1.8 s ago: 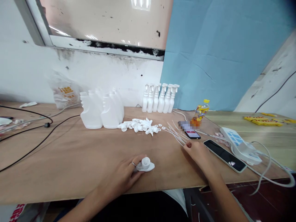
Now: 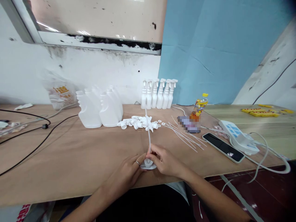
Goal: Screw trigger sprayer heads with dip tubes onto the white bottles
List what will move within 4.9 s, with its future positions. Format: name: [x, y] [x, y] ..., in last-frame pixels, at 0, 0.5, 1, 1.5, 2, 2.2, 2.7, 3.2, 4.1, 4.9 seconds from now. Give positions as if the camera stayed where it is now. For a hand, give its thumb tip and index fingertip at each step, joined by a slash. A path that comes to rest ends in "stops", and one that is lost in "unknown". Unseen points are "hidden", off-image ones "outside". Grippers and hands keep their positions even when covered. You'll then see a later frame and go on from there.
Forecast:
white trigger sprayer head: [148, 164] [145, 158] [166, 139] [209, 118] [209, 119] [210, 120] [169, 136] [165, 141] stops
white plastic bottle: [109, 113] [109, 113] [109, 113] [117, 107] [111, 120] [110, 121] [127, 148] [125, 149] stops
thin white dip tube: [149, 131] [134, 133] [158, 116] [164, 112] [164, 116] [164, 116] hidden hidden hidden hidden
left hand: [144, 168]/[152, 155] [143, 163]/[145, 152] [122, 112]/[118, 102] [122, 114]/[112, 97] [122, 126]/[127, 112] [121, 127]/[128, 114] [138, 153]/[152, 139] [140, 154]/[152, 143] [140, 155]/[149, 142] [140, 155]/[148, 140]
right hand: [147, 155]/[151, 159] [150, 162]/[144, 146] [168, 145]/[164, 133] [207, 122]/[199, 116] [205, 124]/[202, 118] [205, 125]/[203, 118] [163, 141]/[161, 135] [157, 148]/[159, 138] [155, 149]/[160, 135] [155, 151]/[156, 141]

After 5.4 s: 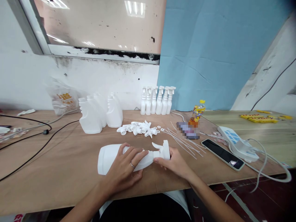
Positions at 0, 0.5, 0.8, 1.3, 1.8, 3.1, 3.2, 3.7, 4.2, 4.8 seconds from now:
white trigger sprayer head: [164, 151] [159, 152] [157, 157] [161, 155] [163, 99] [139, 91] stops
white plastic bottle: [123, 159] [119, 158] [114, 162] [117, 161] [138, 121] [138, 107] stops
white trigger sprayer head: hidden hidden hidden hidden hidden hidden hidden [153, 131] [144, 161] [147, 168]
small white ring gasket: hidden hidden hidden hidden hidden hidden hidden [164, 134] [156, 152] [148, 164]
left hand: [139, 166]/[148, 153] [141, 163]/[149, 148] [144, 163]/[145, 153] [143, 164]/[148, 146] [133, 130]/[132, 119] unknown
right hand: [154, 158]/[159, 157] [149, 161]/[152, 158] [147, 168]/[148, 161] [151, 166]/[152, 158] [169, 139]/[170, 128] [162, 137]/[162, 139] [162, 138]/[162, 139] [164, 137]/[164, 139] [160, 152]/[156, 153] [156, 168]/[148, 167]

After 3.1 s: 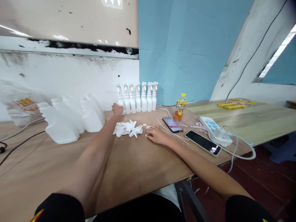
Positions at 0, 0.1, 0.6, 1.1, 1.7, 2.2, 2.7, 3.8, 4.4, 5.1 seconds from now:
white trigger sprayer head: hidden hidden [137, 131] [125, 166] [130, 173] [132, 173] [132, 172] [133, 172] [133, 171] [130, 174]
small white ring gasket: hidden hidden [149, 133] [138, 154] [130, 169] hidden hidden hidden hidden hidden
thin white dip tube: hidden hidden hidden hidden hidden hidden hidden [145, 142] [147, 145] [105, 151]
right hand: [148, 136]/[148, 138] [148, 136]/[148, 137] [150, 135]/[149, 137] [142, 154]/[138, 155] [138, 172]/[129, 173] [135, 179]/[131, 172] [153, 147]/[149, 138] [132, 158]/[134, 161] [129, 163]/[131, 168] [125, 169]/[133, 173]

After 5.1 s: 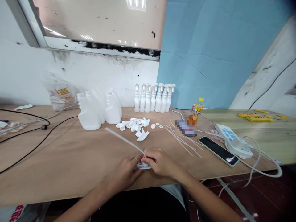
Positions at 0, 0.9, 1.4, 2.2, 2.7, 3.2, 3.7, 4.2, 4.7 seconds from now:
white trigger sprayer head: [144, 164] [183, 136] [193, 136] [194, 130] [178, 133] [166, 144] [165, 146] [165, 147] [161, 145]
white plastic bottle: [89, 115] [89, 115] [99, 124] [119, 141] [128, 154] [129, 156] [129, 156] [129, 157] [127, 155]
thin white dip tube: [126, 140] [157, 134] [163, 137] [166, 142] [164, 143] hidden hidden hidden hidden
left hand: [143, 168]/[145, 165] [95, 114]/[76, 103] unknown
right hand: [142, 158]/[149, 164] [173, 142]/[175, 136] [186, 139]/[183, 137] [192, 134]/[191, 135] [176, 138]/[174, 138] [158, 152]/[160, 144] [157, 152]/[160, 143] [155, 156]/[158, 142] [152, 154]/[155, 151]

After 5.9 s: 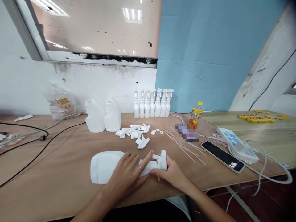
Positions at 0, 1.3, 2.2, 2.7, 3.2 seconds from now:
white trigger sprayer head: [161, 160] [175, 96] stops
white plastic bottle: [118, 167] [171, 112] stops
white trigger sprayer head: [143, 143] [143, 143] [142, 144] [139, 157] [143, 164]
left hand: [147, 173]/[152, 153] [142, 172]/[145, 166] [140, 168]/[141, 156] [137, 162]/[138, 156] [138, 167]/[142, 154]
right hand: [150, 170]/[154, 161] [171, 115]/[174, 111] [145, 147]/[140, 139] [144, 160]/[143, 152] [155, 135]/[151, 134]

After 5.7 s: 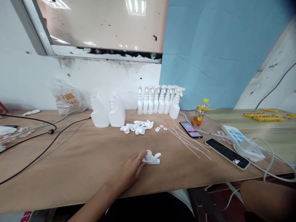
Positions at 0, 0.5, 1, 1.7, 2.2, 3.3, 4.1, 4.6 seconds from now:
white trigger sprayer head: [151, 158] [152, 160] [153, 161] [154, 161] [154, 161] [150, 161] [169, 144] [185, 134]
thin white dip tube: hidden hidden hidden [172, 128] [172, 130] [154, 132] [153, 125] [172, 119]
left hand: [144, 162]/[148, 154] [145, 163]/[149, 155] [146, 164]/[150, 153] [147, 166]/[152, 156] [148, 166]/[153, 154] [147, 166]/[152, 155] [123, 118]/[116, 105] [127, 110]/[118, 99]

